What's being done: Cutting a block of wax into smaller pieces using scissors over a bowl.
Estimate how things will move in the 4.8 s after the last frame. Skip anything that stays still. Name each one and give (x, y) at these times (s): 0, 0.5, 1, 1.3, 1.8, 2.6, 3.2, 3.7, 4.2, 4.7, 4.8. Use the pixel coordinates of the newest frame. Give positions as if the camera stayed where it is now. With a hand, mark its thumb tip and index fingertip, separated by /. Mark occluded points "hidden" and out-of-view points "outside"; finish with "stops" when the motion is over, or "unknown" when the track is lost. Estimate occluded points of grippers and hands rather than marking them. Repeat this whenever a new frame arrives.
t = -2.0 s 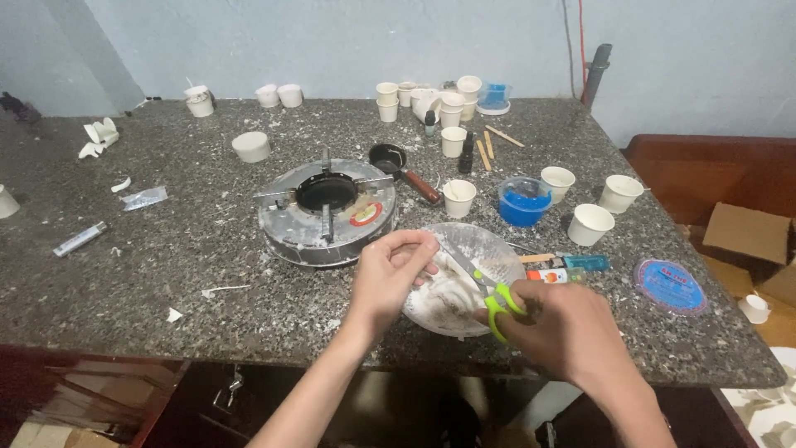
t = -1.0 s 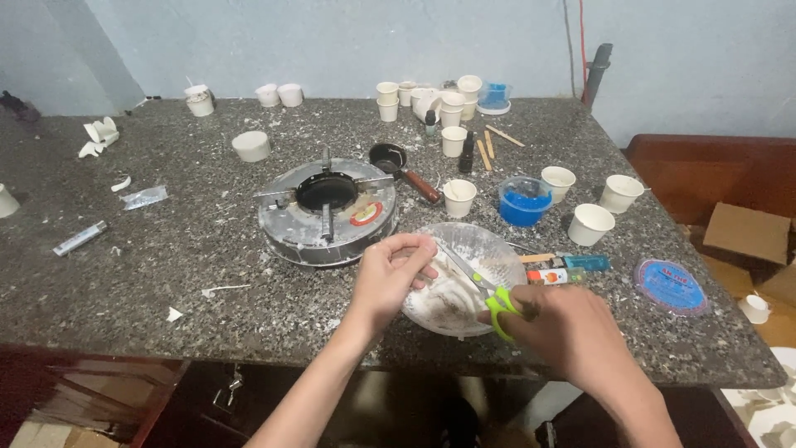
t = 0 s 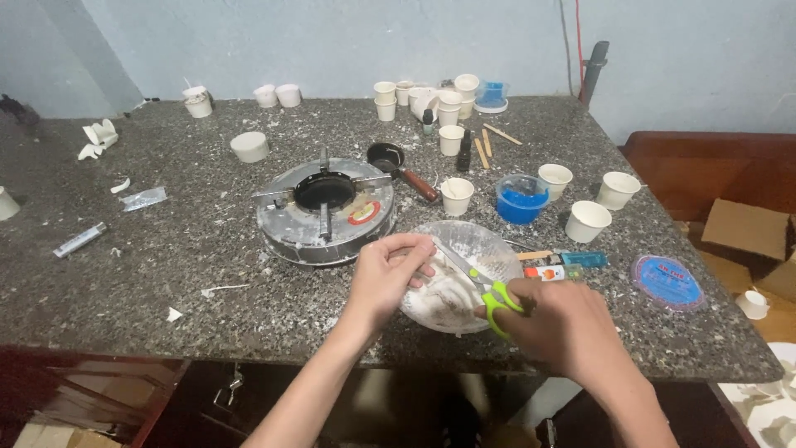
green-handled scissors: (481, 283) (486, 286) (483, 285) (492, 278) (568, 237) (555, 296) (492, 270) (512, 281) (506, 280) (513, 282) (513, 289)
small white wax sliver: (434, 241) (434, 240) (435, 240) hidden hidden hidden (443, 227) (443, 223) (447, 228) stops
left hand: (431, 247)/(435, 243) (431, 245)/(432, 242) (433, 248)/(435, 245) (453, 244)/(455, 245) (441, 222)/(446, 219) (439, 223)/(437, 230) (440, 230)/(440, 237) (439, 225)/(438, 231) (441, 230)/(441, 238) stops
right hand: (498, 311)/(542, 320) (502, 314)/(542, 327) (484, 314)/(545, 321) (496, 304)/(551, 314) (564, 271)/(565, 292) (562, 323)/(584, 334) (495, 295)/(509, 313) (518, 310)/(545, 321) (510, 301)/(538, 320) (522, 304)/(527, 308) (530, 314)/(535, 299)

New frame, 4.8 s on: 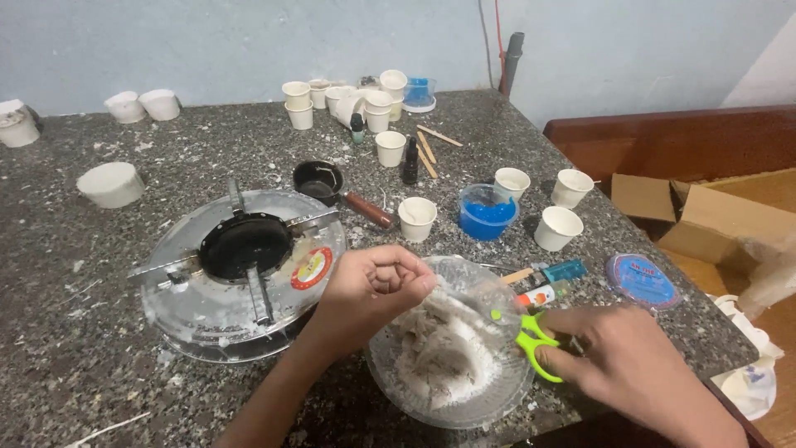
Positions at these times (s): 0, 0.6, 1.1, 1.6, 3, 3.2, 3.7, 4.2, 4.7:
green-handled scissors: (510, 321) (517, 324) (513, 322) (520, 326) (528, 333) (523, 334) (525, 335) (529, 337) (522, 333)
small white wax sliver: (437, 277) (441, 281) (441, 278) (438, 281) (448, 290) (445, 288) (449, 295) (449, 291) (447, 288)
left hand: (433, 283)/(432, 290) (436, 283)/(433, 292) (436, 284)/(438, 288) (434, 285)/(435, 291) (441, 295)/(441, 299) (440, 293)/(439, 299) (443, 299)/(444, 302) (443, 294)/(441, 299) (440, 291)/(442, 298)
right hand: (539, 351)/(535, 328) (525, 359)/(571, 366) (527, 358)/(533, 358) (550, 359)/(544, 355) (560, 371)/(592, 379) (532, 374)/(570, 391) (554, 372)/(585, 388) (532, 382)/(594, 391) (543, 370)/(589, 383)

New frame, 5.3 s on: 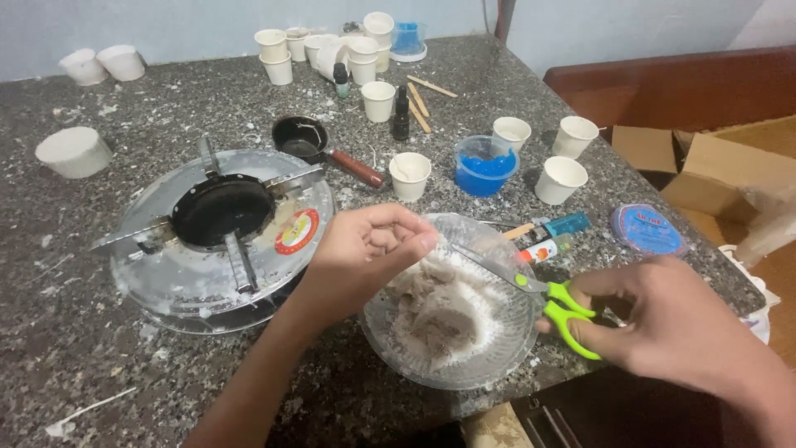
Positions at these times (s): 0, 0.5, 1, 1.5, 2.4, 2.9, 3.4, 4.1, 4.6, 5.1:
green-handled scissors: (535, 287) (529, 288) (526, 290) (525, 291) (516, 249) (493, 268) (539, 276) (533, 285) (525, 284) (533, 285)
left hand: (433, 240)/(435, 249) (438, 247)/(437, 252) (441, 252)/(439, 255) (442, 254)/(442, 255) (442, 245)/(430, 260) (431, 240)/(417, 249) (441, 236)/(434, 244) (444, 238)/(443, 247) stops
right hand: (547, 326)/(552, 344) (534, 329)/(597, 343) (532, 331)/(599, 343) (543, 323)/(598, 340) (502, 300)/(473, 294) (483, 305)/(473, 310) (552, 315)/(541, 326) (547, 318)/(567, 341) (546, 320)/(549, 337) (536, 324)/(590, 347)

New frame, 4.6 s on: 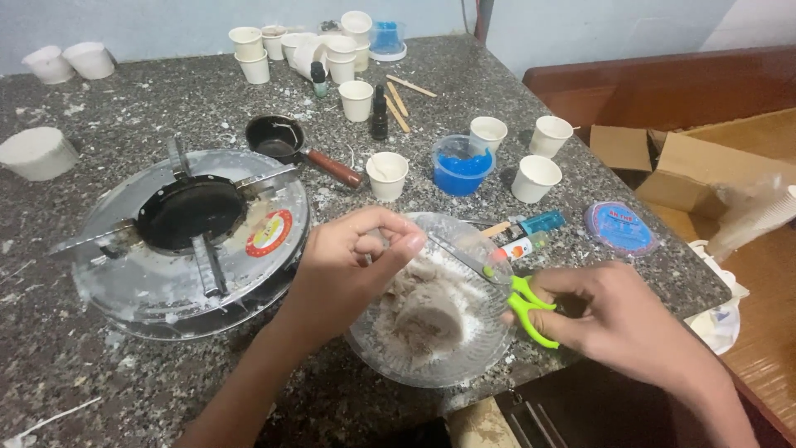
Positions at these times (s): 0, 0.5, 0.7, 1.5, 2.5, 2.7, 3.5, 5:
green-handled scissors: (501, 281) (508, 283) (503, 282) (502, 288) (499, 291) (498, 292) (498, 297) (491, 291)
right hand: (522, 317)/(525, 333) (511, 321)/(563, 342) (505, 324)/(557, 344) (501, 335)/(552, 353) (504, 321)/(537, 356) (504, 334)/(513, 352) (501, 341)/(522, 356) (505, 336)/(507, 355)

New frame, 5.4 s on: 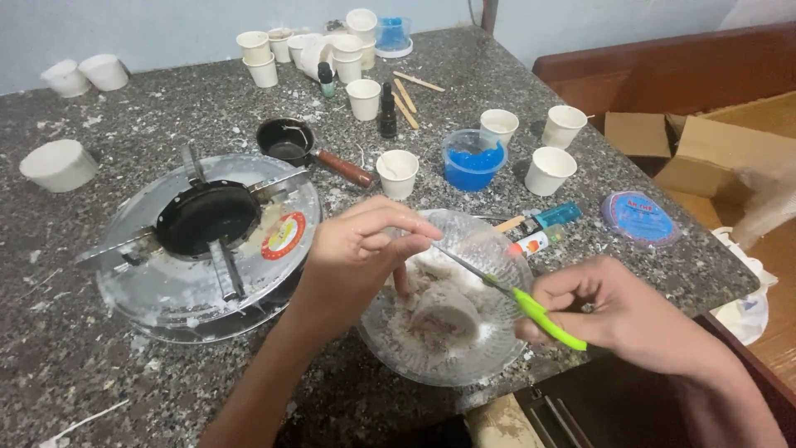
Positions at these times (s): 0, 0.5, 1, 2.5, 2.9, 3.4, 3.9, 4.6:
green-handled scissors: (504, 287) (537, 287) (566, 284) (538, 273) (539, 275) (537, 281) stops
left hand: (426, 241)/(436, 243) (441, 256)/(411, 261) (443, 280)/(443, 268) (435, 229)/(452, 221) (450, 251)/(455, 237) (433, 241)/(453, 223) (425, 235)/(457, 229) (432, 242)/(455, 239)
right hand: (523, 327)/(533, 353) (555, 325)/(596, 337) (585, 329)/(637, 336) (555, 320)/(564, 315) (568, 320)/(568, 307) (563, 326)/(597, 325) (554, 326)/(597, 333) (563, 330)/(578, 314)

